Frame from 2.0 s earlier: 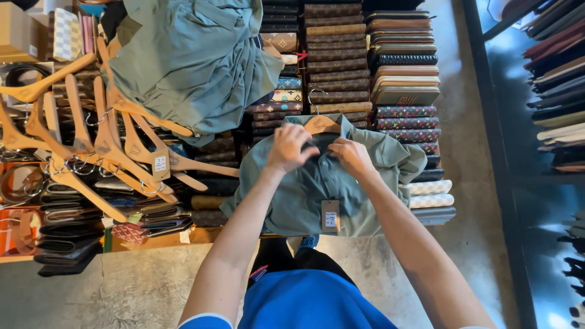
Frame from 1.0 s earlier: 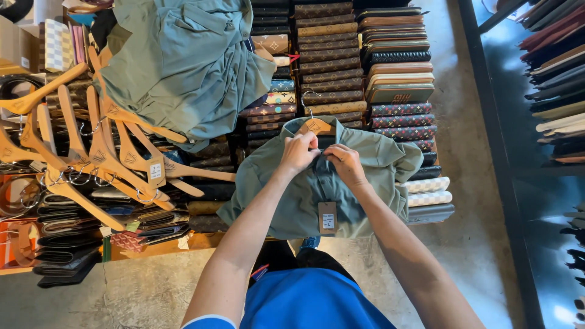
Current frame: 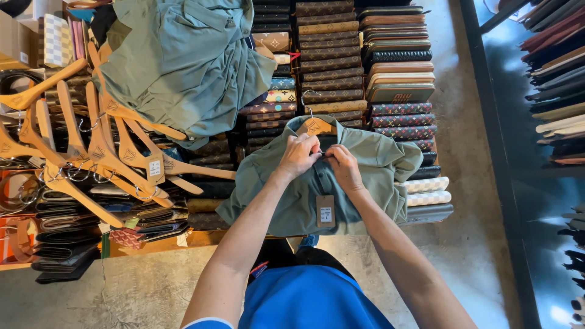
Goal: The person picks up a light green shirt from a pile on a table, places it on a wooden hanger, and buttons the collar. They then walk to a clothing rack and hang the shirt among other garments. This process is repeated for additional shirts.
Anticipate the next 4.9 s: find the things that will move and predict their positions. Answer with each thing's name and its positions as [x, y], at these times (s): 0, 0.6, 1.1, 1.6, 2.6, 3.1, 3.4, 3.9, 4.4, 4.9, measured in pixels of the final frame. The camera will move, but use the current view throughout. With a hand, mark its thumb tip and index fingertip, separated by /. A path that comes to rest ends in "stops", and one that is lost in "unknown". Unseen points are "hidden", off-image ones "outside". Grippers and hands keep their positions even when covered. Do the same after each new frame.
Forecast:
light green polo shirt with tag: [320, 185] [320, 186] [321, 187] [325, 185] [458, 266] outside outside outside outside outside
wooden hanger: [315, 125] [316, 127] [318, 126] [327, 132] outside outside outside outside outside outside
left hand: [322, 158]/[314, 152] [321, 159]/[315, 155] [319, 147]/[313, 144] [311, 144]/[310, 135] [316, 196]/[330, 169] outside outside outside outside outside
right hand: [328, 157]/[326, 155] [329, 160]/[319, 151] [321, 154]/[320, 144] [319, 152]/[330, 136] outside outside outside outside outside outside

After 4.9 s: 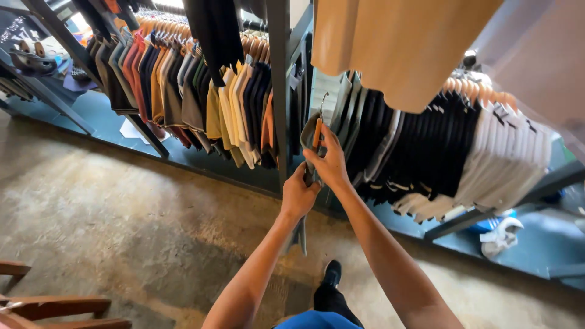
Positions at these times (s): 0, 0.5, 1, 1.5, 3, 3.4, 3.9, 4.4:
light green polo shirt with tag: [304, 192] [320, 136] [345, 116] [359, 125] hidden hidden hidden hidden
wooden hanger: [317, 134] [326, 91] [362, 79] [366, 83] hidden hidden hidden hidden
left hand: [317, 183]/[305, 164] [323, 133]/[316, 115] [356, 118]/[351, 102] [360, 118]/[355, 104] outside outside outside outside
right hand: [302, 149]/[323, 123] [340, 64]/[337, 59] [373, 24]/[384, 9] [376, 41]/[391, 40] outside outside outside outside

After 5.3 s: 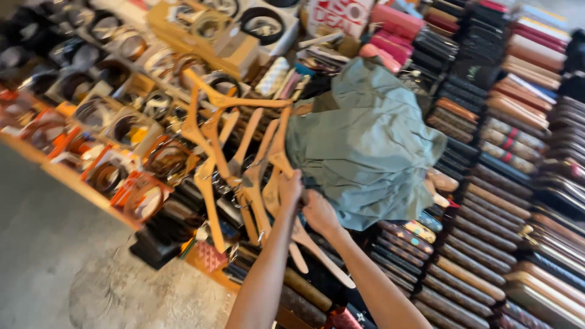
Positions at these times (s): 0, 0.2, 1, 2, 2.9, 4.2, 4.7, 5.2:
light green polo shirt with white logo: [366, 151] [366, 151] [383, 160] [475, 315] outside outside outside outside
wooden hanger: [278, 155] [279, 154] [379, 120] [490, 223] [509, 274] [517, 247] [493, 263] [488, 270]
left hand: [299, 172]/[288, 174] [301, 179]/[298, 179] [405, 166]/[383, 159] outside outside [474, 311]/[492, 309] [474, 323]/[474, 323] outside
right hand: [306, 205]/[308, 199] [357, 174]/[362, 166] [407, 201]/[427, 177] outside outside outside outside outside

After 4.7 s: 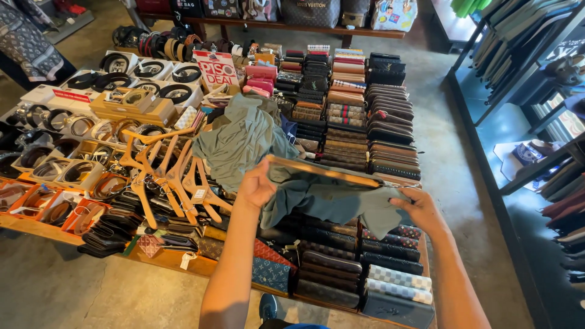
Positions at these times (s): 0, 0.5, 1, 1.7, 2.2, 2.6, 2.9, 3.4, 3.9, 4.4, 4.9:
light green polo shirt with white logo: [331, 199] [330, 199] [335, 199] [330, 158] [347, 168] outside outside outside [325, 300] [321, 259] [322, 263]
wooden hanger: [324, 172] [323, 174] [329, 172] [332, 117] [324, 151] [311, 211] [293, 290] outside [341, 239] [331, 194] [323, 203]
left hand: [263, 159]/[268, 163] [256, 154]/[270, 159] [284, 163]/[273, 158] [305, 129]/[302, 110] unknown
right hand: [392, 202]/[391, 194] [392, 205]/[390, 194] [396, 199]/[398, 196] [382, 142]/[385, 127] [482, 73]/[505, 66] unknown

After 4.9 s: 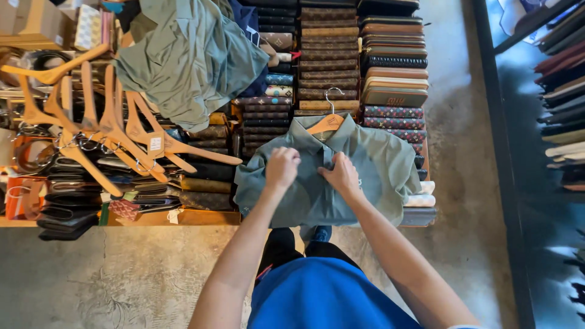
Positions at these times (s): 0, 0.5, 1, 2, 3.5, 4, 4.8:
left hand: [298, 161]/[296, 159] [324, 169]/[327, 165] [328, 161]/[328, 166] [324, 168]/[329, 169] [327, 163]/[325, 154] stops
right hand: [322, 168]/[335, 161] [341, 172]/[335, 162] [341, 171]/[342, 170] [339, 168]/[337, 167] [335, 173]/[331, 164] [337, 168]/[333, 155] [333, 171]/[332, 151]

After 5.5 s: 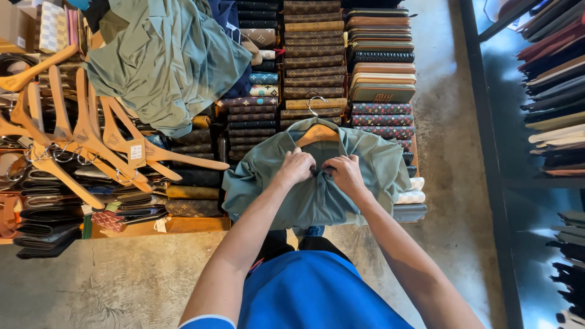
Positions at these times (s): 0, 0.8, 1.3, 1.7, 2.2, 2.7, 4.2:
left hand: [313, 174]/[313, 171] [317, 168]/[319, 169] [322, 171]/[321, 170] [323, 170]/[322, 168] [322, 166]/[323, 163] [323, 164]/[323, 160] [326, 161]/[327, 154]
right hand: [324, 171]/[324, 168] [327, 173]/[324, 165] [323, 171]/[321, 152] [320, 170]/[324, 152] [322, 168]/[325, 151] [323, 165]/[324, 155] [326, 163]/[325, 158]

